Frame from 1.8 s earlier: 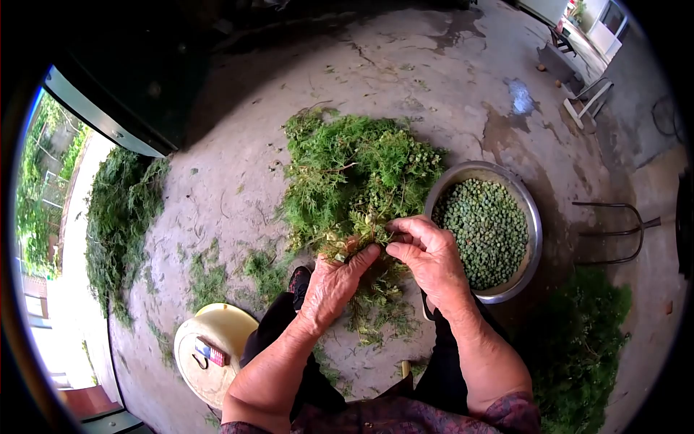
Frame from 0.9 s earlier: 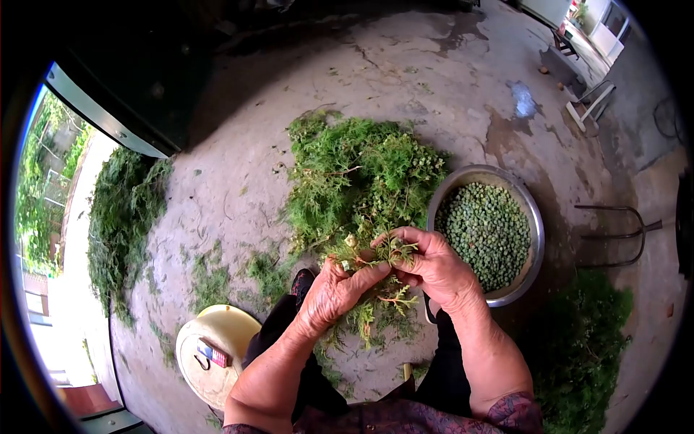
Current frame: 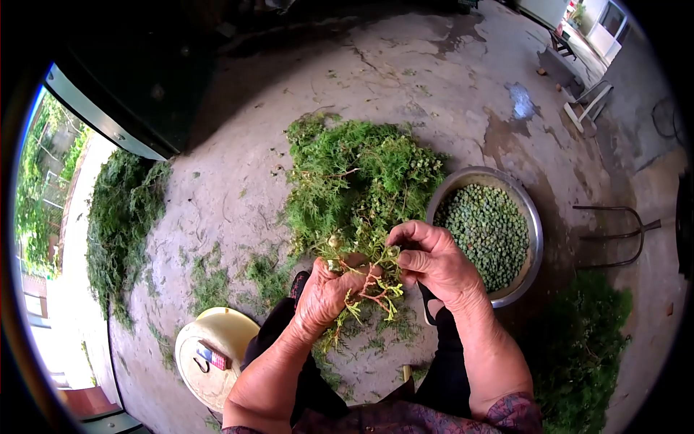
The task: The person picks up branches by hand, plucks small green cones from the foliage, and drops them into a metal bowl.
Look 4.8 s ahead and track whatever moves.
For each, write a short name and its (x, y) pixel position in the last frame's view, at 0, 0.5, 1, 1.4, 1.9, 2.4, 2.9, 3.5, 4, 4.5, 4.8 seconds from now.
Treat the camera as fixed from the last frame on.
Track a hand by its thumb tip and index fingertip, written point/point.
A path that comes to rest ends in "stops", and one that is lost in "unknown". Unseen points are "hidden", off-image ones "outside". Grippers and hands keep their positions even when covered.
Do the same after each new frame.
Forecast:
green cypress sprig with cones: (369, 271) (381, 275) (383, 278) (384, 284) (384, 288) (352, 235) (330, 234) (360, 285) hidden hidden hidden
left hand: (376, 271)/(375, 278) (374, 260)/(372, 266) (384, 268)/(358, 280) (379, 272)/(360, 278) (374, 275)/(373, 270) (318, 220)/(341, 228) (313, 231)/(323, 216) (372, 290)/(363, 287) (375, 274)/(371, 271) (365, 287)/(364, 292) (398, 352)/(389, 349)
right hand: (400, 252)/(390, 241) (519, 214)/(527, 199) (392, 249)/(393, 239) (420, 235)/(417, 226) (400, 244)/(400, 242) (513, 215)/(519, 202) (352, 280)/(347, 278) (357, 278)/(353, 263) (381, 266)/(380, 255) (411, 259)/(410, 246) (516, 222)/(528, 212)

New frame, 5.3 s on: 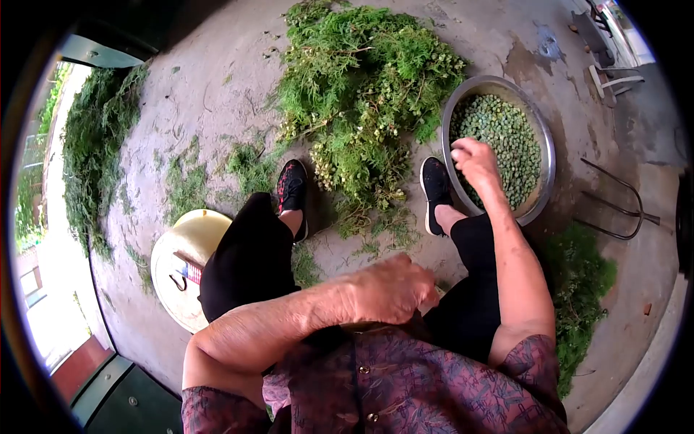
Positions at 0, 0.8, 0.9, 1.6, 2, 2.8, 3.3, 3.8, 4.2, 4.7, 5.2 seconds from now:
green cypress branch with cones: hidden hidden hidden hidden (363, 173) (363, 173) (368, 162) (356, 120) (374, 112) (392, 102) (368, 74)
left hand: (411, 302)/(432, 301) (282, 111)/(295, 99) (307, 130)/(319, 118) (336, 244)/(333, 247) (369, 267)/(363, 271) (383, 283)/(376, 278) (372, 242)/(367, 249) (282, 110)/(288, 96) (316, 112)/(320, 100) (376, 124)/(377, 131) (379, 111)/(379, 116)
right hand: (454, 152)/(454, 146) (366, 221)/(363, 222) (366, 222)/(363, 222) (224, 80)/(223, 72) (405, 163)/(403, 162) (384, 204)/(379, 194) (398, 159)/(399, 158) (428, 102)/(428, 96) (435, 87)/(431, 79) (445, 72)/(446, 65) (405, 71)/(421, 72)

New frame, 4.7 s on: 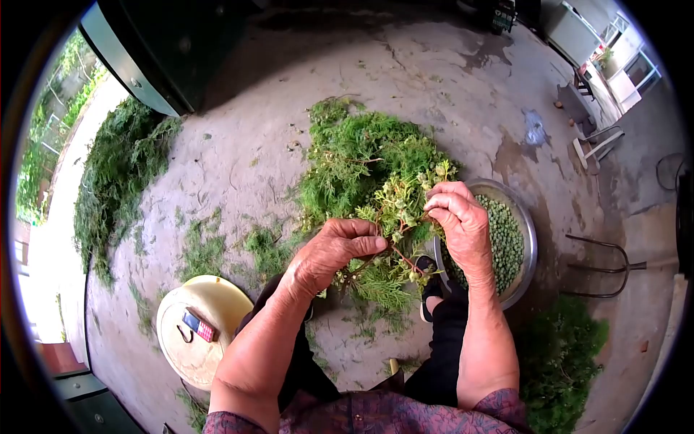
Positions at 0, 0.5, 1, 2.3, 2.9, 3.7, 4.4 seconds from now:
green cypress branch with cones: (396, 228) (382, 208) (385, 219) (391, 213) (385, 216) (387, 215) (385, 272)
left hand: (386, 244)/(385, 247) (387, 234)/(387, 238) (386, 226)/(387, 227) (382, 211)/(382, 217) (387, 224)/(382, 229) (396, 237)/(391, 238) (397, 317)/(394, 313)
right hand: (431, 208)/(432, 204) (406, 213)/(415, 210) (414, 206)/(409, 209) (407, 221)/(404, 204) (421, 220)/(424, 211) (429, 222)/(425, 222) (457, 278)/(432, 282)

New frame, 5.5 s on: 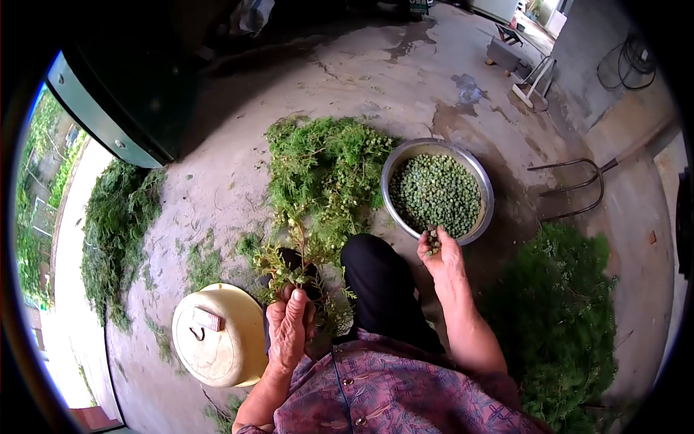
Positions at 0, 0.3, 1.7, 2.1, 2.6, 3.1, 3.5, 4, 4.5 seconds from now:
green cypress branch with cones: (298, 266) (309, 250) (340, 268) (334, 270) (336, 273) (337, 277) (319, 268) (338, 276) (335, 276)
left hand: (300, 289)/(306, 302) (313, 277)/(316, 275) (332, 286)/(344, 292) (327, 287)/(339, 296) (333, 287)/(337, 300) (338, 292)/(340, 308) (318, 289)/(324, 297) (328, 294)/(334, 299) (326, 292)/(333, 301)
right hand: (438, 227)/(433, 230) (486, 188)/(472, 190) (369, 260)/(358, 238) (360, 268)/(347, 246) (363, 265)/(355, 253) (363, 275)/(362, 259) (396, 250)/(392, 242) (385, 248)/(377, 240) (377, 253)/(366, 247)

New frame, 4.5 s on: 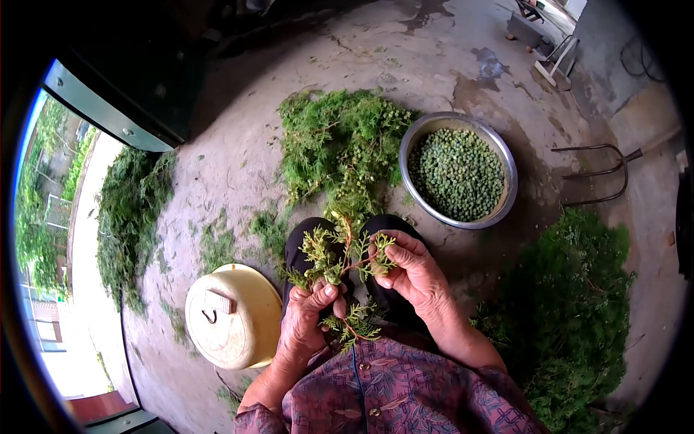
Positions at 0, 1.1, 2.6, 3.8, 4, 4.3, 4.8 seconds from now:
green cypress branch with cones: (344, 266) (345, 256) (341, 249) (360, 262) (358, 261) (350, 259) (351, 260)
left hand: (333, 285)/(341, 293) (347, 278)/(354, 293) (348, 274)/(354, 271) (350, 281)/(357, 283) (352, 282)/(356, 289) (347, 278)/(349, 291) (350, 285)/(354, 285)
right hand: (392, 241)/(379, 233) (481, 185)/(475, 182) (351, 267)/(353, 253) (367, 276)/(359, 262) (369, 275)/(360, 263) (408, 248)/(405, 238) (357, 274)/(359, 262)

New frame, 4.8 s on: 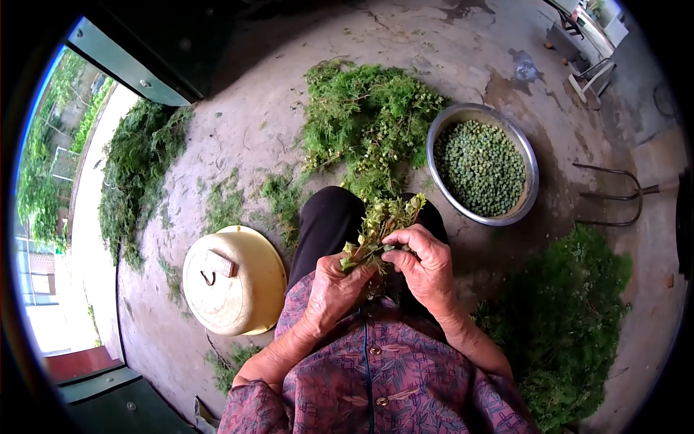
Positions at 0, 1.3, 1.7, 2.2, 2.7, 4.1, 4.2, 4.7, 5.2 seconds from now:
green cypress branch with cones: (380, 237) (380, 239) (380, 254) (386, 237) (387, 242) (377, 271) (377, 271) (382, 268) (385, 268)
left hand: (374, 263)/(377, 263) (374, 264)/(376, 258) (373, 264)/(381, 263) (376, 254)/(381, 246) (375, 260)/(378, 244) (363, 269)/(378, 253) (362, 269)/(377, 252) (369, 268)/(369, 256) (365, 269)/(367, 259)
right hand: (385, 252)/(389, 240) (381, 252)/(390, 236) (418, 242)/(409, 241) (513, 171)/(499, 168) (467, 175)/(459, 167) (375, 232)/(378, 231) (376, 232)/(377, 231) (392, 218)/(387, 211) (397, 225)/(395, 220)

